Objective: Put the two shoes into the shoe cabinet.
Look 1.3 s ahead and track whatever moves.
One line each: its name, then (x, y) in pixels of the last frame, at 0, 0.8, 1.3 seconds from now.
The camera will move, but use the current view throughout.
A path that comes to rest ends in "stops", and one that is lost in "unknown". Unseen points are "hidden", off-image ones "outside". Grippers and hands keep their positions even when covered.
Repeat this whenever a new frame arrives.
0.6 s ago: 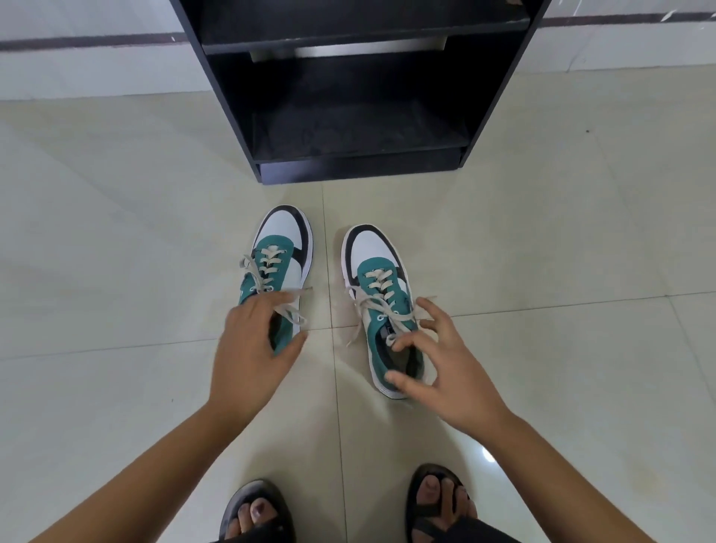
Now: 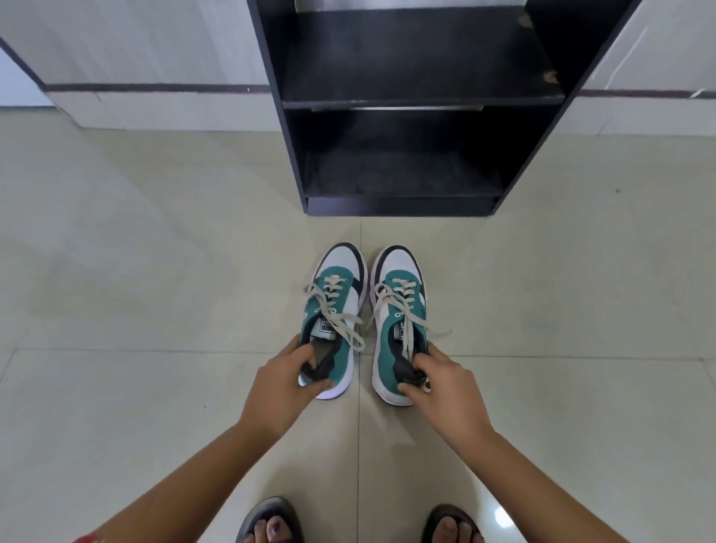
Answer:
teal and white sneaker: (333, 316) hidden outside
teal and white sneaker: (398, 319) hidden outside

